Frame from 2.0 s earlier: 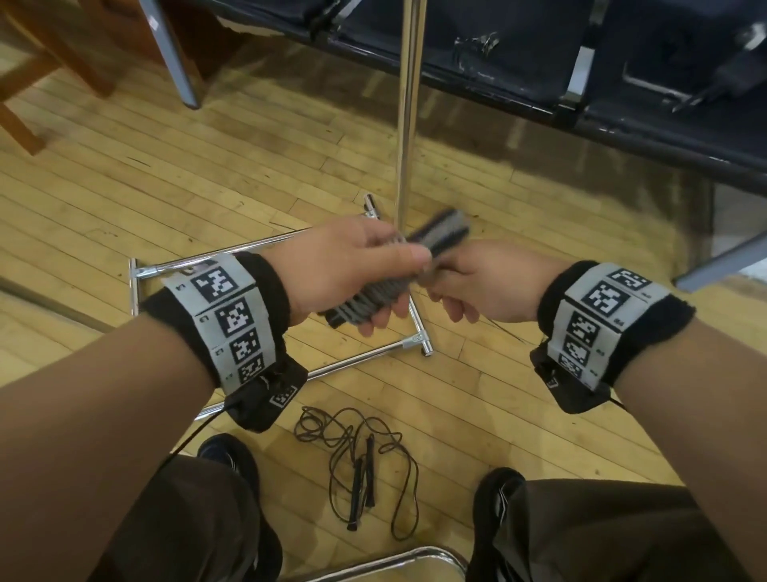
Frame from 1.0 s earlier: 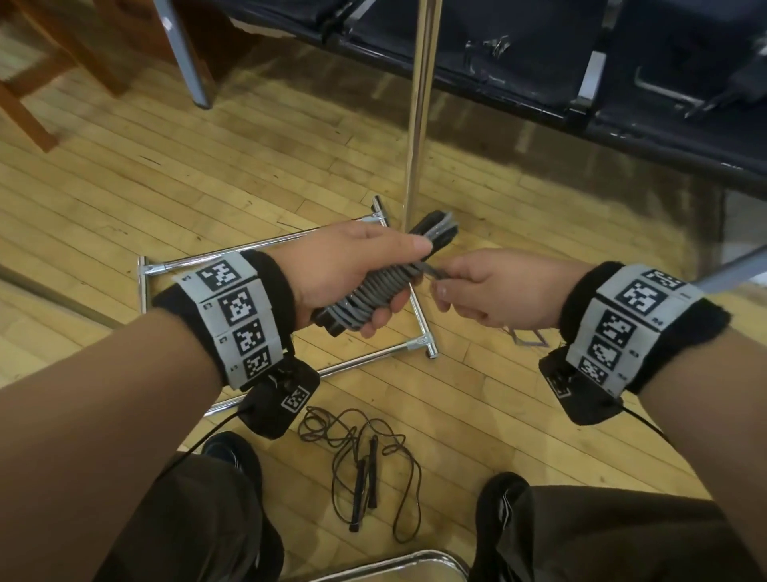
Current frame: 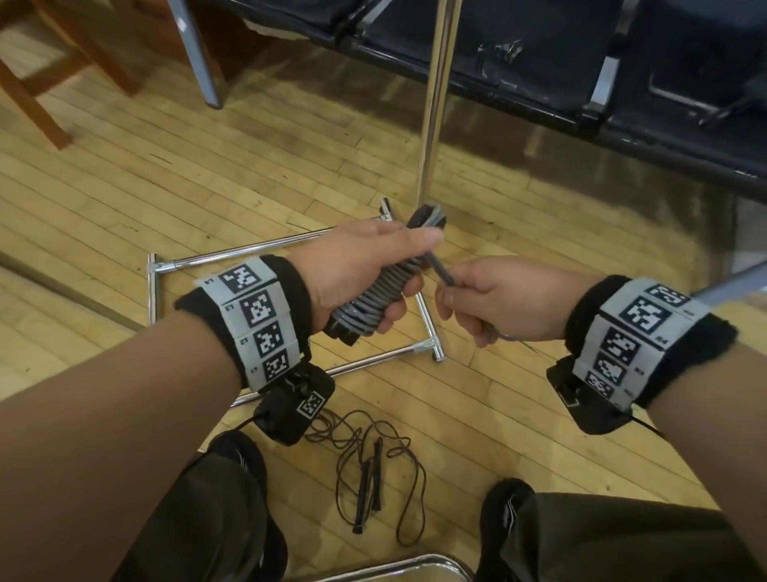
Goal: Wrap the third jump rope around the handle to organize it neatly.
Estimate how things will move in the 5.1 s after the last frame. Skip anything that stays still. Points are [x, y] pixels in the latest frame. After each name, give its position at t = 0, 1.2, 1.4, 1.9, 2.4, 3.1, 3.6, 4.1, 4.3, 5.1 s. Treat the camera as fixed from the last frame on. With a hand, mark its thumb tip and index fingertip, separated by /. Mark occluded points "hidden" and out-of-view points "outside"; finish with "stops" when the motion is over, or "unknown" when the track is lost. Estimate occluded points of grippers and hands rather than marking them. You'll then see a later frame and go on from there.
gray jump rope with black handles: [386, 281] [385, 288] [384, 283] [382, 279] [372, 263] [377, 268] [392, 266] [421, 260] [423, 263] [379, 274]
left hand: [443, 238]/[427, 266] [425, 226]/[419, 268] [416, 227]/[415, 257] [410, 225]/[413, 260] [390, 207]/[397, 233] [398, 211]/[404, 237] [419, 215]/[423, 239] [447, 224]/[450, 242] [452, 238]/[440, 267] [417, 225]/[408, 255]
right hand: [440, 289]/[443, 315] [436, 254]/[433, 267] [452, 252]/[442, 259] [413, 252]/[431, 267] [449, 199]/[421, 209] [421, 223]/[419, 222] [432, 221]/[438, 211] [465, 239]/[471, 192] [463, 232]/[455, 225] [451, 176]/[434, 185]

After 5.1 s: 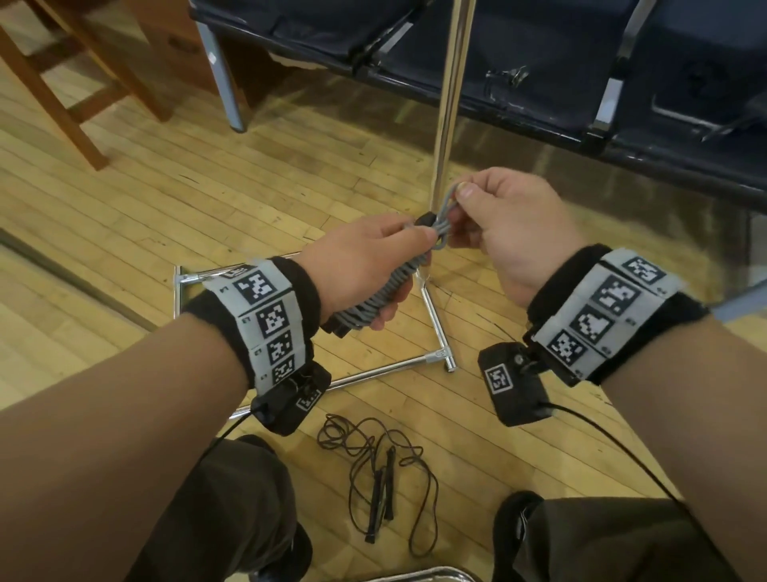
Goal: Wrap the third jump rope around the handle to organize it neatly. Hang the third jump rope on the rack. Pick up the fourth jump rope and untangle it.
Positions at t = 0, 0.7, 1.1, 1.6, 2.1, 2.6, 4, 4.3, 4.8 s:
gray jump rope with black handles: [395, 278] [366, 273] [389, 279] outside hidden hidden hidden hidden hidden
left hand: [431, 233]/[422, 261] [394, 230]/[393, 256] [419, 215]/[421, 222] unknown
right hand: [461, 190]/[446, 198] [412, 174]/[403, 190] [418, 179]/[405, 192] unknown

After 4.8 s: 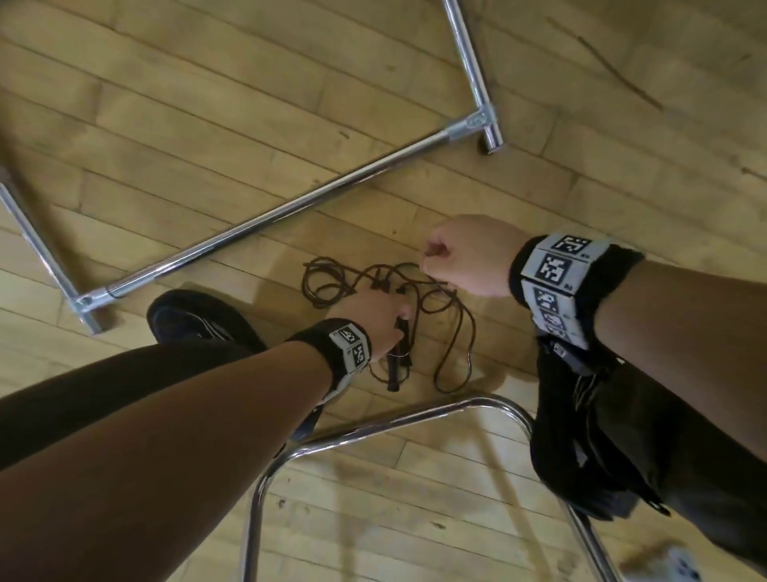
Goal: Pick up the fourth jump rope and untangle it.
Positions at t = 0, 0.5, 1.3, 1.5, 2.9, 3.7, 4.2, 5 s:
thin black jump rope: [398, 326] [405, 337] [579, 391] [465, 293] outside hidden hidden hidden
left hand: [401, 327]/[405, 316] [398, 225]/[419, 222] [356, 193]/[366, 172] [360, 215]/[345, 220] [391, 514]/[491, 334] unknown
right hand: [420, 258]/[425, 268] [404, 299]/[395, 265] unknown

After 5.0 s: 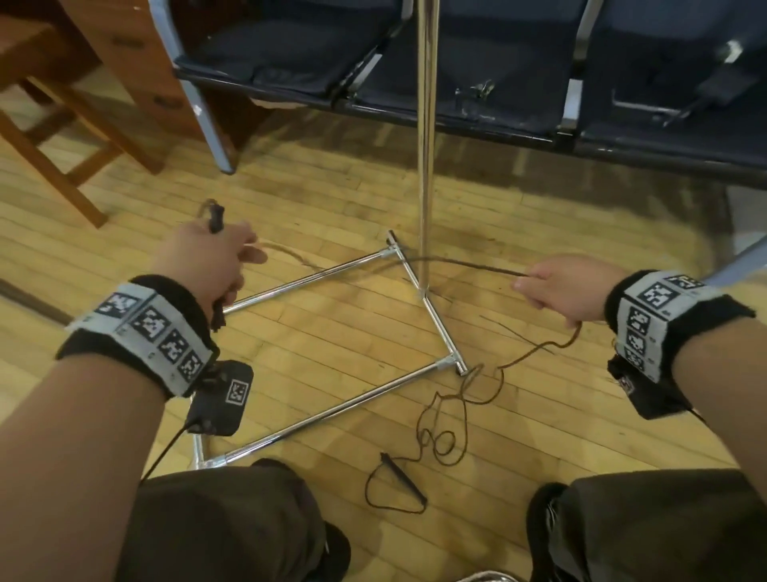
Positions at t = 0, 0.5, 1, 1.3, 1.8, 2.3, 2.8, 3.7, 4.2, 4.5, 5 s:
thin black jump rope: [425, 348] [396, 353] [399, 300] [422, 334] [394, 282] [421, 331] [414, 288] [409, 323] [390, 291] [407, 292] [357, 284]
left hand: [247, 224]/[253, 240] [411, 241]/[407, 273] [244, 217]/[252, 236] [419, 246]/[427, 253] [283, 193]/[287, 221] [436, 249]/[445, 256] [353, 202]/[352, 229] [372, 218]/[365, 244] [313, 210]/[316, 225] [431, 238]/[430, 262] [266, 192]/[274, 211]
right hand: [512, 278]/[534, 305] [413, 253]/[429, 279] [517, 273]/[538, 300] [421, 267]/[426, 291] [493, 269]/[511, 296] [442, 259]/[445, 288] [465, 261]/[481, 288] [437, 254]/[451, 281] [487, 273]/[501, 296] [433, 242]/[441, 265] [519, 285]/[533, 310]

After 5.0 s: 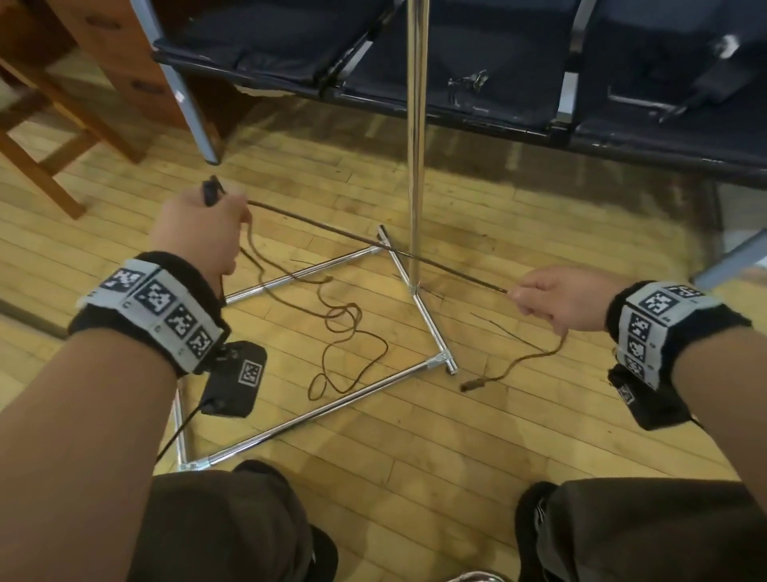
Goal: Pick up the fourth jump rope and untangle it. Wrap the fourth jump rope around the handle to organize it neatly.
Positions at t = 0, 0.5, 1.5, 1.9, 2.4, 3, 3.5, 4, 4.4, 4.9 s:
thin black jump rope: [342, 288] [388, 315] [398, 304] [392, 285] [387, 292] [381, 265] [401, 274] [404, 302] [409, 309] [402, 302]
left hand: [243, 189]/[252, 210] [429, 240]/[425, 258] [405, 259]/[406, 258] [425, 281]/[422, 261] [401, 256]/[406, 268] [366, 207]/[363, 178] [374, 272]/[370, 253] [405, 327]/[398, 311] [411, 324]/[407, 314] [404, 326]/[395, 314]
right hand: [511, 290]/[525, 316] [439, 248]/[440, 275] [444, 239]/[440, 261] [411, 213]/[404, 225] [409, 269]/[408, 282] [373, 239]/[370, 281] [420, 252]/[426, 272] [398, 284]/[412, 302] [396, 294]/[409, 312] [438, 275]/[436, 293]

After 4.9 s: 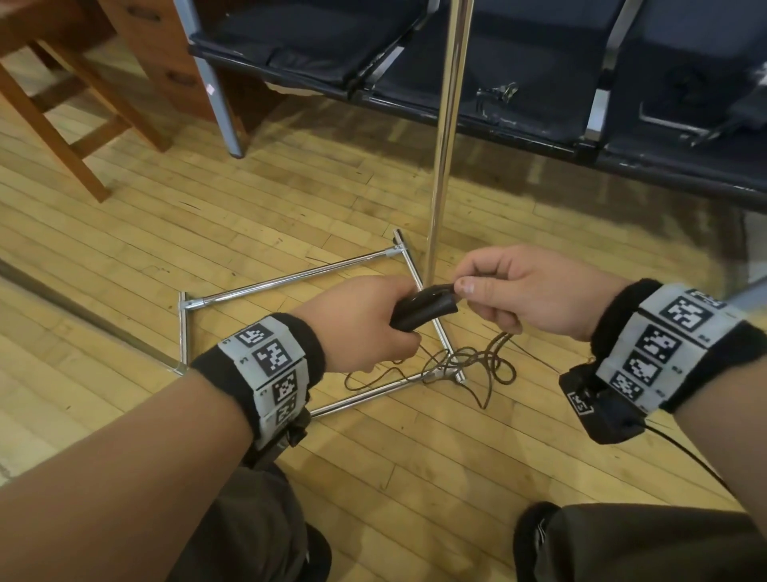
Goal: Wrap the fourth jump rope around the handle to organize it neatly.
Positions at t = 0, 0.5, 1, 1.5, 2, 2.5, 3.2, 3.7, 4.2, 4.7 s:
thin black jump rope: [422, 310] [419, 294] [464, 335] [396, 277] [443, 320] [402, 312] [382, 256] [430, 339] [431, 252] [396, 259]
left hand: [421, 334]/[414, 321] [410, 310]/[406, 308] [457, 349]/[460, 337] [392, 287]/[384, 292] [448, 341]/[432, 339] [371, 317]/[388, 311] [378, 274]/[370, 279] [407, 348]/[406, 347] [420, 289]/[385, 259] [435, 297]/[426, 281]
right hand: [460, 286]/[456, 304] [449, 293]/[445, 305] [457, 274]/[454, 287] [424, 315]/[430, 331] [445, 267]/[457, 299] [407, 323]/[432, 344] [399, 327]/[417, 353] [413, 307]/[418, 309] [456, 232]/[444, 266] [412, 268]/[405, 282]

